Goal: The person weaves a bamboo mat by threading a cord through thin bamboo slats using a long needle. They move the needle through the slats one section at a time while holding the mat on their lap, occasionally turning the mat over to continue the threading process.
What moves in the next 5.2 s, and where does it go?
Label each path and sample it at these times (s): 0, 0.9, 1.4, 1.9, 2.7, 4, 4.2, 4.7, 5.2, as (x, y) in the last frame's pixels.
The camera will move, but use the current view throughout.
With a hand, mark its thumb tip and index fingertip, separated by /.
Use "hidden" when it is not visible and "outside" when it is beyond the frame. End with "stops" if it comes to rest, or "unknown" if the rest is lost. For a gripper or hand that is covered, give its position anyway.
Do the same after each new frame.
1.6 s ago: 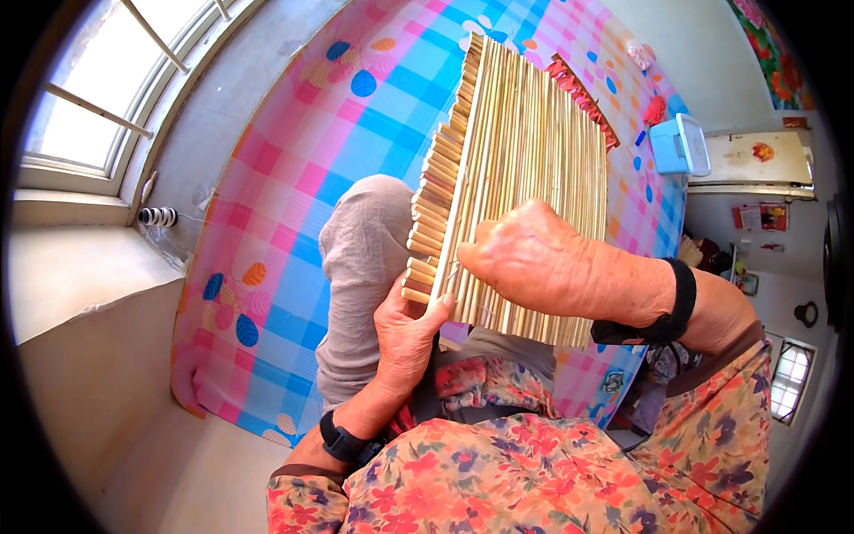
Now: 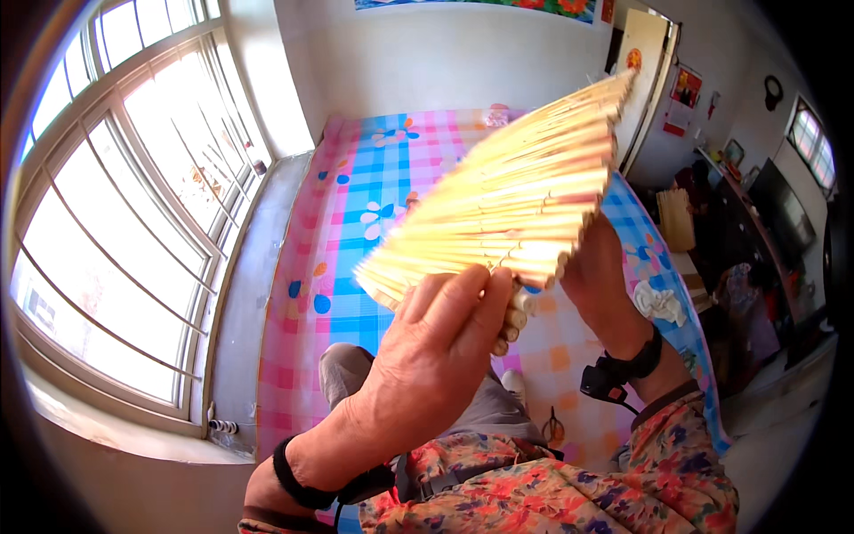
bamboo slat mat: (507, 200) (443, 300) (441, 287) (449, 282) (441, 294) (434, 305) (432, 310) (435, 310) (440, 303)
left hand: (474, 342)/(497, 279) (416, 391)/(418, 370) (409, 377)/(412, 356) (418, 383)/(424, 356) (413, 398)/(421, 369) (412, 401)/(415, 378) (411, 403)/(413, 382) (419, 405)/(428, 381) (418, 405)/(423, 376)
right hand: (559, 209)/(537, 189) (476, 335)/(469, 323) (437, 385)/(432, 373) (449, 390)/(443, 381) (464, 411)/(443, 394) (453, 436)/(447, 426) (445, 406)/(450, 410) (452, 410)/(451, 425) (446, 409)/(461, 423)

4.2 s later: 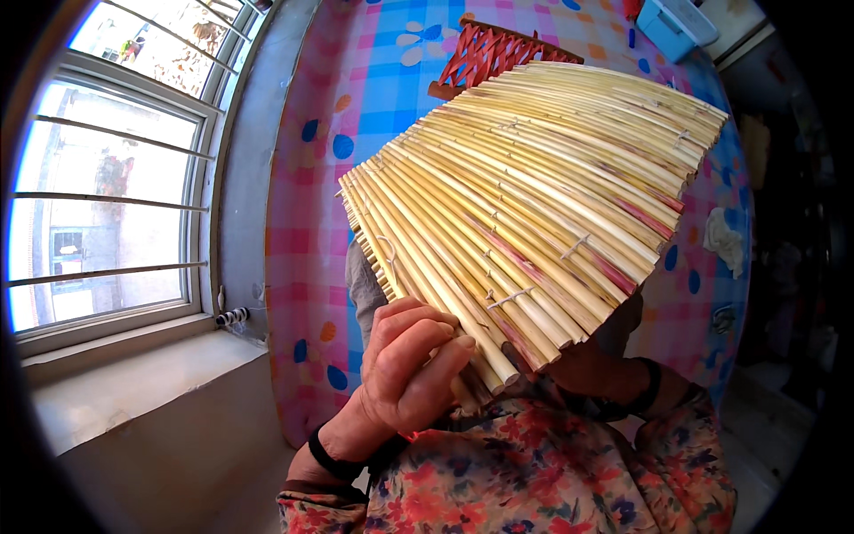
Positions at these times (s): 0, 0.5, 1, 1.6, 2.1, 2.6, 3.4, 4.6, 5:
bamboo slat mat: (514, 200) (519, 201) (530, 190) (514, 193) (485, 175) (459, 168) (444, 164) stops
long metal needle: hidden hidden hidden hidden hidden (446, 294) hidden (441, 289) (422, 301)
thin white cord: hidden hidden hidden hidden hidden hidden (455, 265) (438, 283) (419, 295)
left hand: (461, 356)/(471, 337) (472, 357)/(494, 333) (471, 357)/(488, 326) (469, 335)/(483, 313) (428, 330)/(422, 308) (441, 295)/(444, 281) (442, 293)/(429, 277) stops
right hand: (506, 345)/(509, 344) (511, 344)/(504, 358) (504, 346)/(519, 363) (526, 338)/(510, 325) (485, 290)/(484, 279) (451, 295)/(451, 288) (476, 118)/(469, 157) (456, 294)/(468, 291) (420, 311)/(447, 324)

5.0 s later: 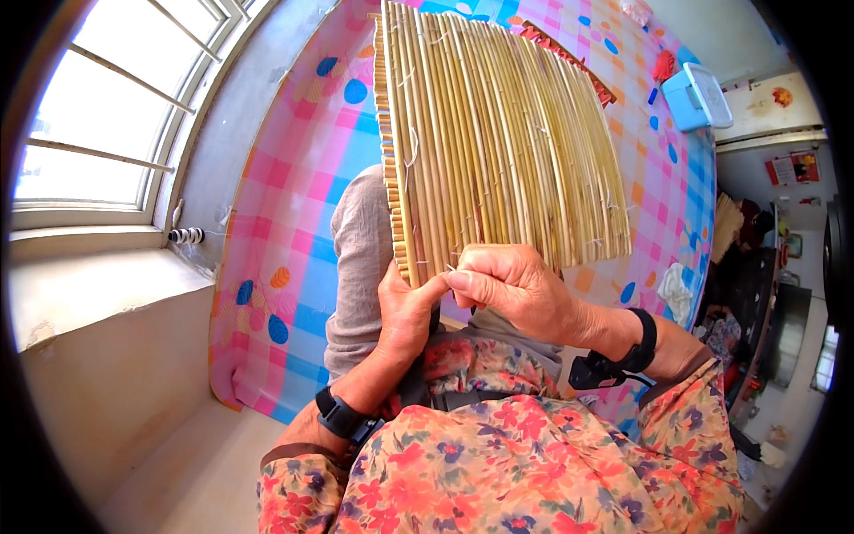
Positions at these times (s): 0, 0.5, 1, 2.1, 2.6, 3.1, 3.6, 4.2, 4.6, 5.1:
bamboo slat mat: (494, 144) (500, 145) (507, 154) (496, 149) (496, 151) (495, 152) (491, 152) (491, 150) (496, 145) (604, 137)
long metal needle: (454, 271) (598, 243) (651, 196) (447, 267) (446, 267) (447, 268) (446, 269) (448, 269) (449, 269) (507, 269)
thin white cord: (452, 264) (525, 253) (553, 223) hidden hidden hidden hidden hidden (453, 261) (536, 257)
left hand: (447, 275)/(435, 252) (449, 272)/(440, 249) (446, 271)/(446, 258) (446, 282)/(445, 261) (445, 283)/(445, 263) (446, 281)/(448, 266) (446, 282)/(446, 265) (445, 278)/(446, 265) (442, 274)/(439, 254) (485, 283)/(481, 238)
right hand: (453, 281)/(470, 302) (595, 250)/(589, 261) (653, 195)/(658, 197) (467, 274)/(457, 264) (468, 277)/(459, 267) (468, 273)/(458, 265) (469, 271)/(455, 264) (461, 281)/(459, 275) (473, 254)/(467, 234) (575, 183)/(576, 153)

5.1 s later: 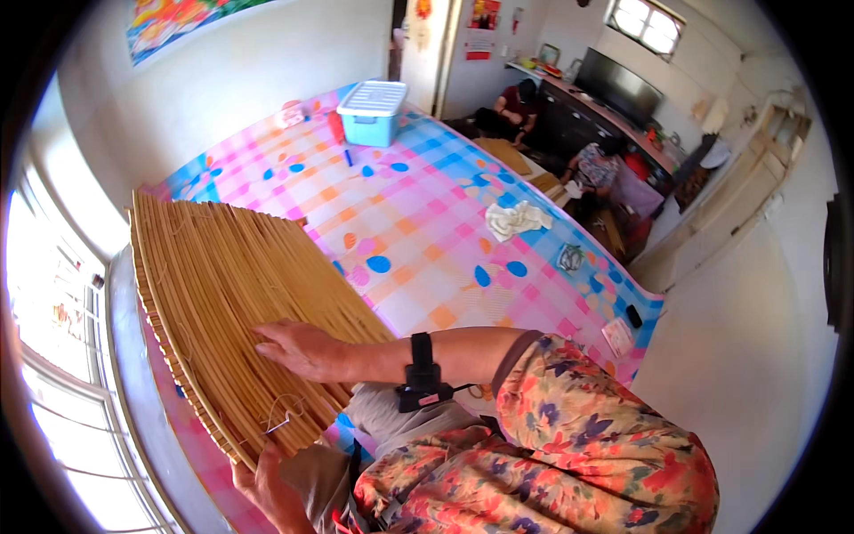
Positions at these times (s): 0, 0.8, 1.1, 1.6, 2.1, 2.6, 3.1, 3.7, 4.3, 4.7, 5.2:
bamboo slat mat: (243, 314) (278, 297) (270, 364) (284, 354) (273, 355) (249, 339) (258, 337) (258, 336) (261, 343) stops
left hand: (268, 444)/(252, 426) (337, 432)/(319, 383) (333, 449)/(296, 427) (335, 452)/(304, 433) (305, 437)/(293, 420) (285, 420)/(262, 400) (295, 419)/(276, 397) (307, 420)/(267, 388) (302, 420)/(286, 392) (297, 417)/(286, 396) (295, 416)/(288, 401)
right hand: (264, 348)/(259, 326) (305, 285)/(277, 270) (302, 373)/(283, 360) (320, 380)/(305, 369) (321, 376)/(307, 367) (315, 401)/(298, 392) (333, 413)/(340, 416) (341, 409)/(342, 408) (358, 382)/(354, 389) (360, 390)/(335, 384) (352, 405)/(327, 389)

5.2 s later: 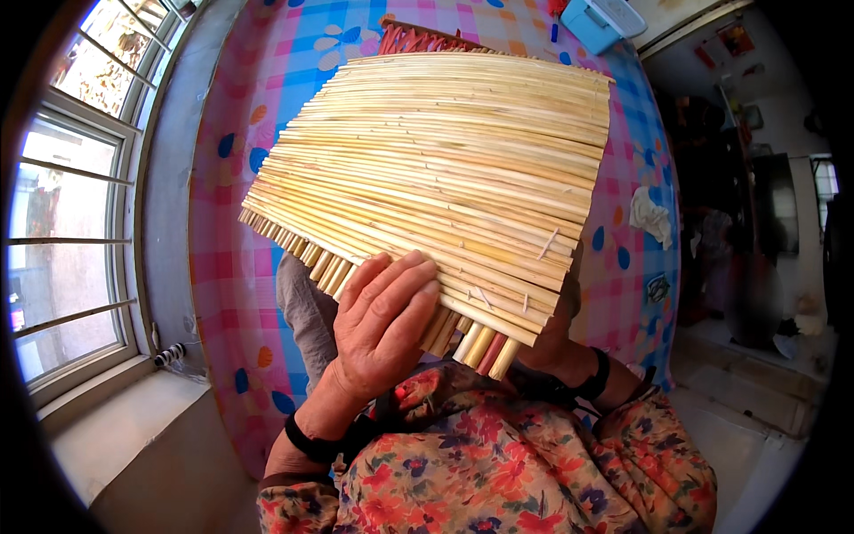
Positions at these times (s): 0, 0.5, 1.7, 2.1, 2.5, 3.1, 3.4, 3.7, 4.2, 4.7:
bamboo slat mat: (443, 180) (454, 175) (455, 165) (452, 164) (451, 167) (452, 173) (453, 174) (452, 167) (459, 56) outside
left hand: (422, 304)/(434, 285) (450, 321)/(458, 287) (460, 323)/(447, 281) (459, 319)/(446, 279) (450, 319)/(444, 279) (448, 317)/(452, 282) (461, 318)/(447, 279) (463, 313)/(442, 275) (394, 171)/(367, 138) (309, 72)/(273, 68)
right hand: (494, 323)/(480, 288) (483, 320)/(477, 299) (462, 330)/(467, 330) (455, 340)/(465, 339) (456, 334)/(480, 340) (471, 331)/(452, 306) (470, 326)/(470, 315) (463, 315)/(457, 287) (420, 203)/(409, 172) (457, 252)/(465, 256)

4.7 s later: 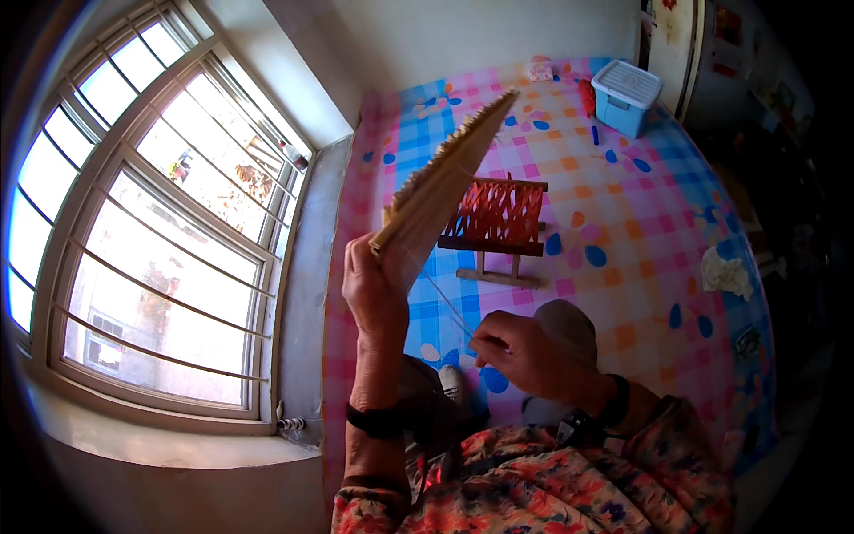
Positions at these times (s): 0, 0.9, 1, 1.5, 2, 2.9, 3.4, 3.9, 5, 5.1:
bamboo slat mat: (438, 194) (346, 225) (396, 251) (428, 304) (423, 308) (414, 304) (411, 301) (412, 298) (421, 301) (428, 298)
long metal needle: (475, 340) (376, 392) (386, 388) (428, 343) (402, 319) (382, 366) (382, 366) (392, 368) (409, 370) hidden
thin white cord: (447, 300) (308, 381) (334, 381) (385, 358) (376, 348) hidden hidden hidden (407, 373) (433, 376)
left hand: (397, 247)/(382, 245) (228, 353)/(239, 324) (278, 361)/(289, 334) (352, 360)/(360, 345) (374, 368)/(375, 354) (376, 377)/(380, 365) (376, 377)/(381, 365) (386, 378)/(391, 368) (406, 378)/(399, 367) (414, 371)/(400, 358)
right hand: (481, 327)/(489, 330) (417, 387)/(406, 381) (427, 372)/(416, 374) (429, 298)/(426, 306) (378, 288)/(381, 292) (399, 367)/(389, 362) (397, 369)/(388, 363) (402, 370)/(398, 364) (421, 373)/(427, 366) (423, 357)/(427, 351)

